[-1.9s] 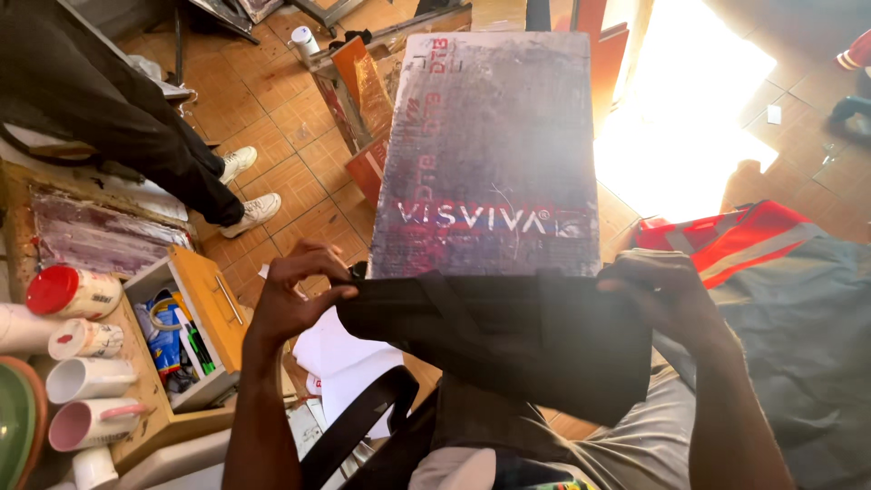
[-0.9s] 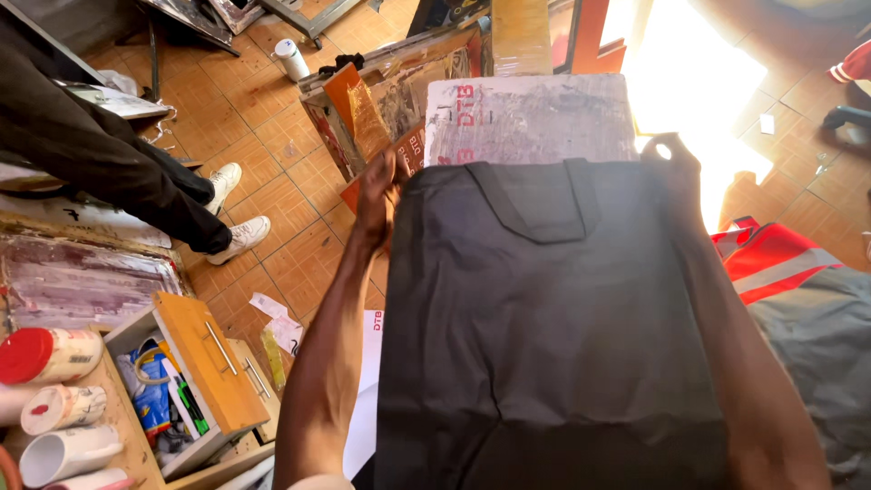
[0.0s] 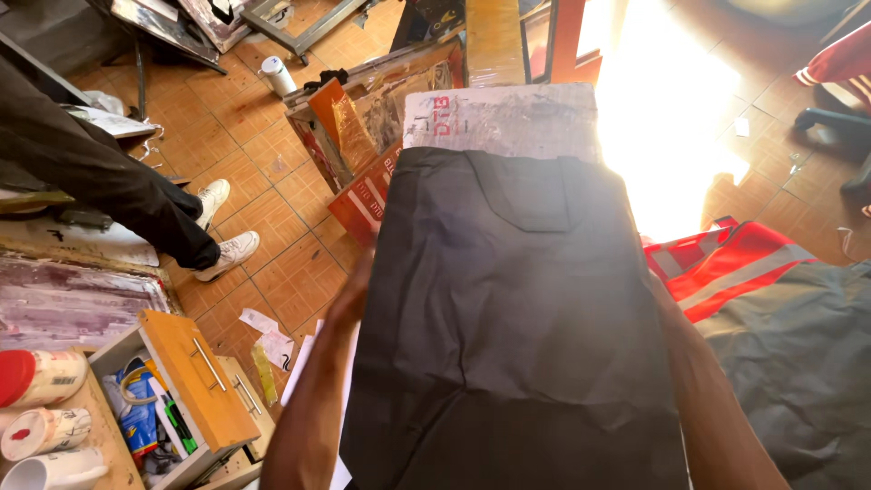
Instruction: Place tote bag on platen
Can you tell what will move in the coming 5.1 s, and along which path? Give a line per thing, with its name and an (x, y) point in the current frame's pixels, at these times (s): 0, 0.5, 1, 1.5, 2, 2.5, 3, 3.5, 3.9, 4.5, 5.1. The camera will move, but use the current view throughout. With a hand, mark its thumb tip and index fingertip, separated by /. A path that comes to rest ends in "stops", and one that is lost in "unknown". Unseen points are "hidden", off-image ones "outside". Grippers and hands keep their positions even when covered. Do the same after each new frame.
black tote bag: (510, 324) (508, 315) (509, 291) (506, 291) (509, 286) (503, 291) (505, 279) (494, 291) (501, 293) stops
left hand: (346, 224)/(393, 240) (375, 222)/(375, 231) (366, 212)/(367, 218) (368, 167)/(364, 207) (379, 165)/(387, 186) (379, 162)/(387, 183) (375, 162)/(385, 185) (499, 298)/(471, 227) (502, 315)/(470, 235) (470, 195)/(451, 142) (466, 194)/(449, 143)
right hand: (636, 238)/(622, 231) (652, 207)/(617, 225) (615, 198)/(614, 196) (623, 170)/(604, 210) (614, 185)/(614, 187) (610, 182)/(608, 187) (611, 183)/(609, 185) (488, 281)/(461, 250) (501, 129)/(487, 98) (518, 95)/(513, 88) (504, 173)/(508, 125)

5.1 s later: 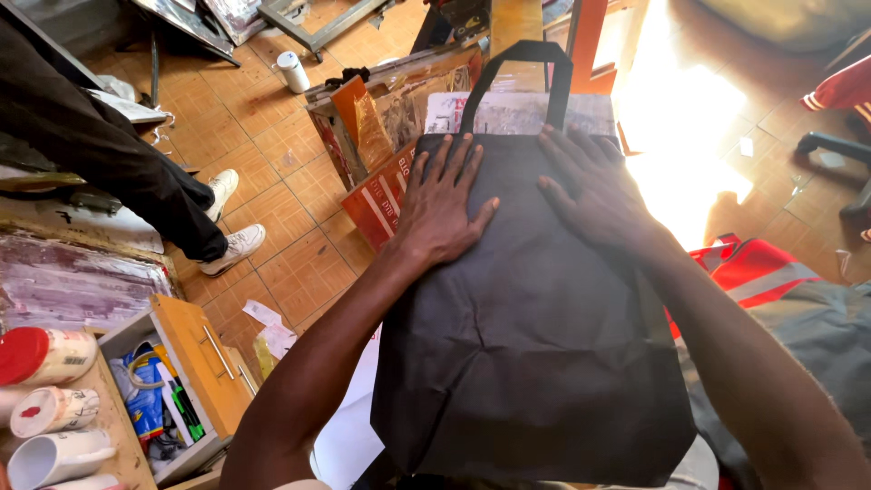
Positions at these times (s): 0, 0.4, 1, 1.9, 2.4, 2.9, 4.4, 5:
black tote bag: (528, 299) (529, 288) (505, 283) (511, 299) (505, 293) (507, 300) hidden hidden
black tote bag: (823, 354) (823, 354) (823, 354) (823, 354) (823, 354) (823, 354) (796, 407) (775, 432)
ink-stained printing platen: (520, 113) (520, 113) (520, 113) (520, 113) (515, 122) (530, 139) hidden hidden
left hand: (496, 197)/(480, 147) (468, 183)/(448, 141) (397, 184)/(404, 211) (534, 361)/(499, 273) (511, 375)/(484, 282) (438, 366)/(381, 286) (788, 407)/(807, 380) (751, 425)/(763, 409)
right hand: (535, 179)/(540, 132) (586, 165)/(600, 129) (615, 224)/(614, 228) (485, 242)/(468, 198) (517, 299)/(507, 243) (604, 316)/(604, 259) (846, 372)/outside (841, 371)/(861, 378)

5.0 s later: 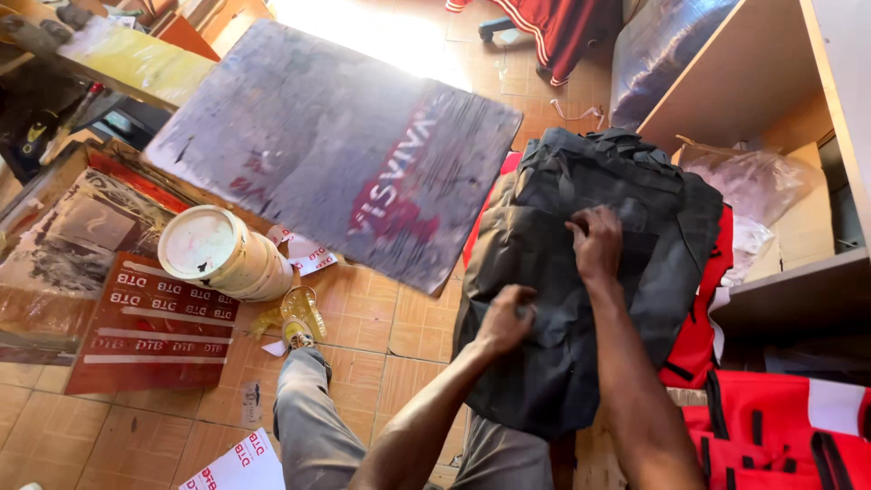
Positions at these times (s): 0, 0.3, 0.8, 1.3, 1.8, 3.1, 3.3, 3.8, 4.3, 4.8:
black tote bag: (542, 316) (548, 315) (509, 359) (461, 398) (535, 405) outside outside outside (230, 460) outside
left hand: (537, 313)/(538, 293) (523, 297)/(527, 279) (498, 275)/(510, 265) (450, 312)/(440, 304) (481, 399)/(480, 401) outside outside (87, 486)/(115, 463) (17, 474)/(64, 425) outside
right hand: (561, 226)/(573, 223) (570, 250)/(573, 254) (597, 310)/(604, 324) (574, 283)/(570, 307) (724, 294)/(692, 285) (395, 318)/(409, 314) (359, 278)/(369, 282) (367, 306)/(361, 320) (308, 239)/(316, 251) (126, 392)/(176, 363)

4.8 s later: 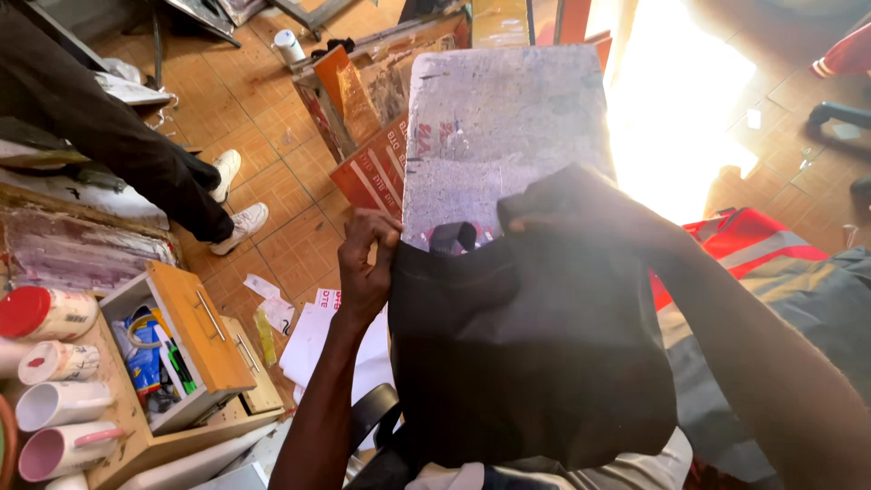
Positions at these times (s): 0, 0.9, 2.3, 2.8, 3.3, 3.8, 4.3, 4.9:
black tote bag: (528, 347) (522, 288) (505, 264) (507, 249) (518, 259) stops
left hand: (389, 226)/(390, 245) (379, 182)/(383, 190) (408, 122)/(399, 155) (376, 141)/(376, 161) (398, 156)/(391, 177) (393, 165)/(399, 197) (399, 170)/(401, 183) (392, 176)/(396, 184)
right hand: (506, 219)/(528, 223) (631, 175)/(635, 189) (610, 132)/(623, 157) (618, 156)/(619, 162) (630, 176)/(626, 180) (637, 171)/(631, 175) (623, 158)/(619, 169) (615, 173)/(616, 174)

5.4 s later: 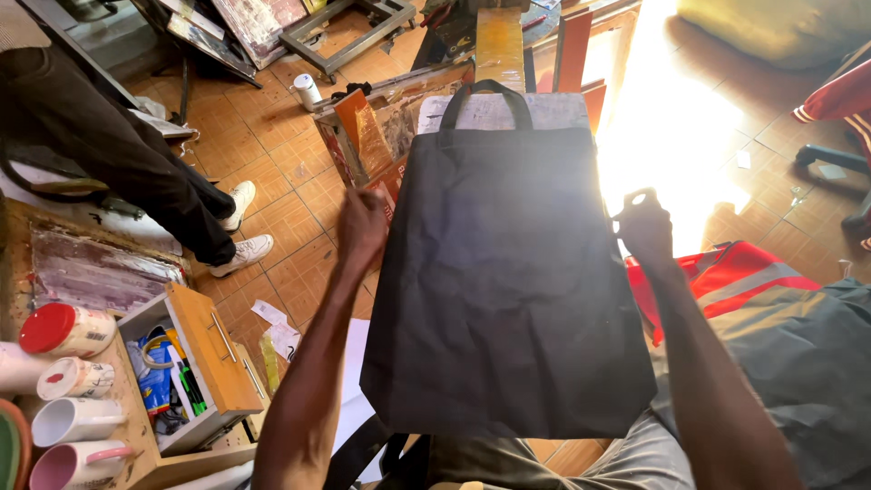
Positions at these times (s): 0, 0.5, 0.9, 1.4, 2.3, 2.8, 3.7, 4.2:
black tote bag: (506, 279) (499, 281) (491, 283) (480, 286) (457, 283) (381, 268) hidden hidden
black tote bag: (803, 374) (803, 374) (803, 374) (803, 374) (803, 374) (803, 374) (797, 418) (759, 426)
ink-stained printing platen: (501, 113) (501, 113) (501, 113) (501, 113) (464, 121) (428, 118) hidden hidden
left hand: (384, 196)/(377, 194) (479, 208)/(462, 166) (464, 212)/(449, 170) (482, 313)/(452, 218) (453, 242)/(434, 192) (439, 237)/(425, 191) (774, 434)/(798, 401) (756, 440)/(771, 424)
right hand: (619, 198)/(624, 204) (491, 203)/(499, 165) (508, 202)/(523, 160) (501, 319)/(513, 253) (457, 247)/(469, 196) (624, 287)/(643, 254) (823, 444)/(845, 447) (841, 422)/(850, 424)

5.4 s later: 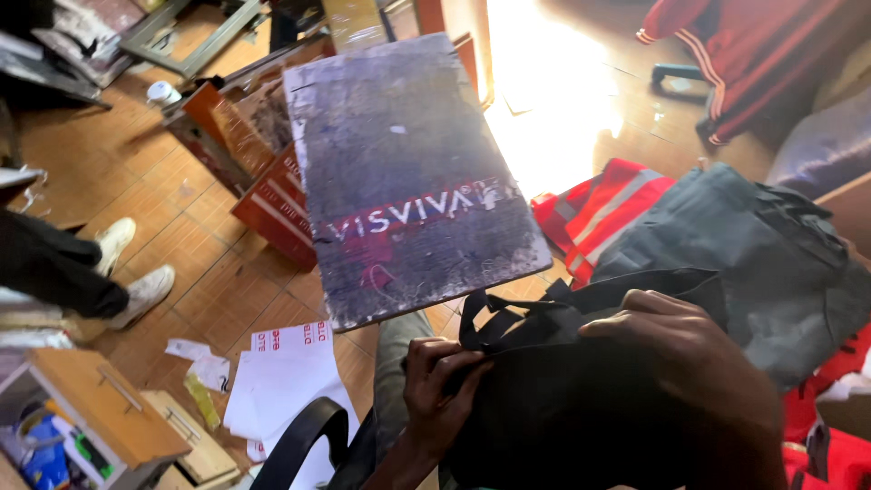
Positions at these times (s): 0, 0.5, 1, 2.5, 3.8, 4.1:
black tote bag: (578, 395) (500, 372) (460, 314) (415, 276) (421, 222) (423, 230)
left hand: (489, 361)/(478, 351) (399, 357)/(384, 354) (329, 222)/(322, 220) (281, 175)/(304, 203) (286, 178)/(292, 200) (285, 185)/(294, 207)
right hand: (651, 346)/(589, 334) (572, 269)/(575, 272) (526, 180)/(524, 177) (498, 149)/(497, 167) (516, 133)/(512, 152) (517, 134)/(512, 150)

